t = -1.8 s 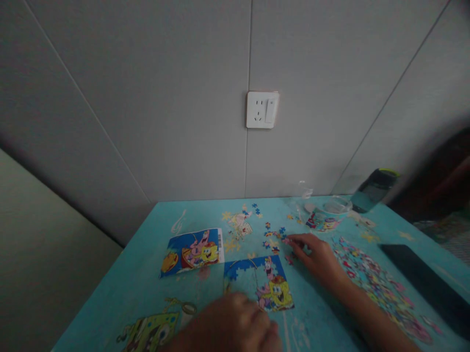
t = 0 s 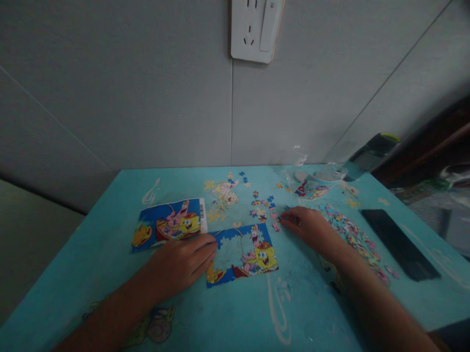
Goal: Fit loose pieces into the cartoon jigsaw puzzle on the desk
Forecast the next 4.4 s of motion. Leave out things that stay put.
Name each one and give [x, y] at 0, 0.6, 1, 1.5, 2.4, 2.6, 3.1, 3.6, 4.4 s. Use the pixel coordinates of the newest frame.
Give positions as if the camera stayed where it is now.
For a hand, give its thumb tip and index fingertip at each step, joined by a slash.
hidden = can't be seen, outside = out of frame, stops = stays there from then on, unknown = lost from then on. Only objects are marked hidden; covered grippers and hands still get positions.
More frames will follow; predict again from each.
pink jigsaw piece: [279, 218] [274, 219] [272, 215] [272, 214] [274, 215] [278, 212] [275, 212] [272, 212] [254, 238]
right hand: [285, 220]/[281, 219] [278, 226]/[274, 222] [279, 223]/[272, 219] [278, 222]/[270, 220] [280, 218]/[273, 217] [285, 214]/[278, 212] [274, 210]/[275, 205] [275, 211]/[276, 205] [257, 248]/[252, 234]

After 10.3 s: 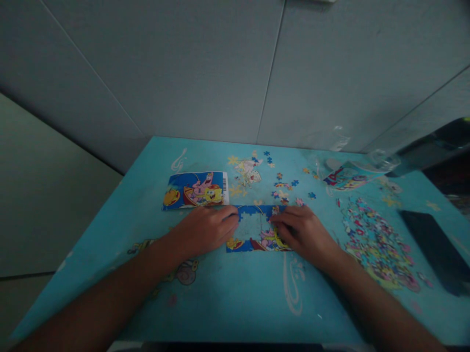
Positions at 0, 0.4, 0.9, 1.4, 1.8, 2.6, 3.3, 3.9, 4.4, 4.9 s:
left hand: [234, 225]/[238, 221] [234, 225]/[237, 221] [235, 225]/[237, 221] [233, 225]/[237, 221] [233, 224]/[238, 221] [238, 217]/[243, 209] [243, 210]/[246, 207] [235, 225]/[244, 219] [235, 226]/[240, 221] [254, 210]/[259, 206]
right hand: [279, 225]/[271, 224] [280, 225]/[270, 224] [281, 227]/[270, 225] [293, 211]/[284, 206] [299, 190]/[300, 184] [302, 186]/[300, 188] [306, 194]/[303, 195] [302, 191]/[300, 194] [301, 192]/[298, 193] [308, 193]/[301, 190]

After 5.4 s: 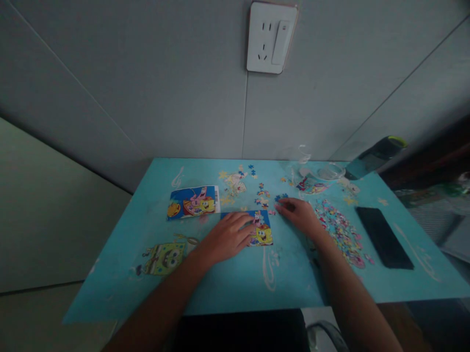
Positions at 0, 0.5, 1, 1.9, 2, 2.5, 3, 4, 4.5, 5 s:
pink and blue jigsaw piece: [277, 205] [277, 205] [279, 207] [256, 223] [256, 223] [258, 220] [258, 220] [254, 223] [255, 224] hidden
left hand: [252, 237]/[258, 227] [242, 227]/[247, 215] [245, 233]/[250, 218] [250, 237]/[252, 231] [250, 236]/[253, 231] [249, 239]/[255, 233] [251, 238]/[255, 234] [250, 239]/[256, 231] [248, 236]/[256, 230] [241, 228]/[250, 224]
right hand: [279, 207]/[278, 203] [280, 207]/[279, 204] [281, 205]/[282, 207] [259, 225]/[258, 227] [259, 225]/[257, 227] [262, 221]/[260, 223] [262, 221]/[259, 223] [259, 227]/[257, 227] [255, 229]/[254, 226] [276, 204]/[274, 204]

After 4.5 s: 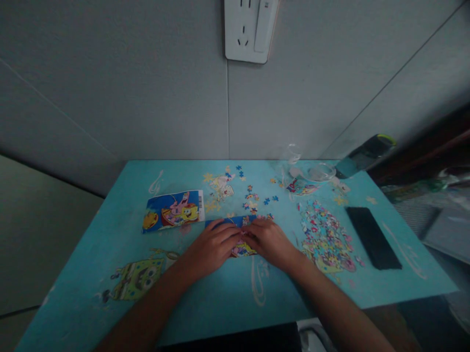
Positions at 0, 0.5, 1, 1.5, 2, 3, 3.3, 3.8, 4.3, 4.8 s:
reddish jigsaw piece: hidden [263, 218] [260, 218] [256, 218] [243, 229] [241, 232] [240, 234] [239, 238] [264, 208] hidden
left hand: [235, 246]/[245, 239] [227, 238]/[237, 234] [229, 239]/[237, 235] [228, 237]/[235, 233] [231, 235]/[236, 229] [242, 243]/[240, 236] [240, 243]/[235, 241] [240, 244]/[235, 241] [233, 239]/[234, 237] [196, 255]/[211, 240]
right hand: [243, 238]/[242, 234] [265, 210]/[264, 209] [265, 219]/[264, 218] [260, 222]/[260, 223] [248, 233]/[242, 232] [245, 236]/[242, 236] [244, 239]/[243, 241] [243, 241]/[243, 245] [270, 207]/[267, 210] [264, 192]/[264, 195]

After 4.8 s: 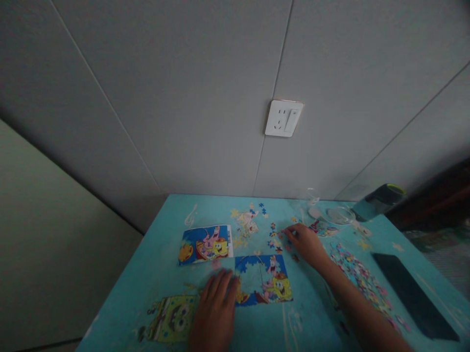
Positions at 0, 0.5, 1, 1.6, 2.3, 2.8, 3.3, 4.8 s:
blue jigsaw piece: [264, 210] [264, 210] [263, 211] [262, 211] [265, 221] [296, 256] [280, 236] hidden
left hand: [225, 295]/[239, 280] [241, 300]/[244, 277] [244, 300]/[246, 277] [245, 303]/[246, 278] [243, 305]/[247, 279] [247, 308]/[247, 279] [245, 305]/[246, 279] [237, 309]/[241, 282]
right hand: [287, 231]/[286, 233] [292, 223]/[291, 223] [264, 211]/[264, 208] [265, 213]/[266, 217] [267, 220]/[265, 219] [302, 256]/[299, 257] [282, 236]/[281, 235] [289, 262]/[281, 255]

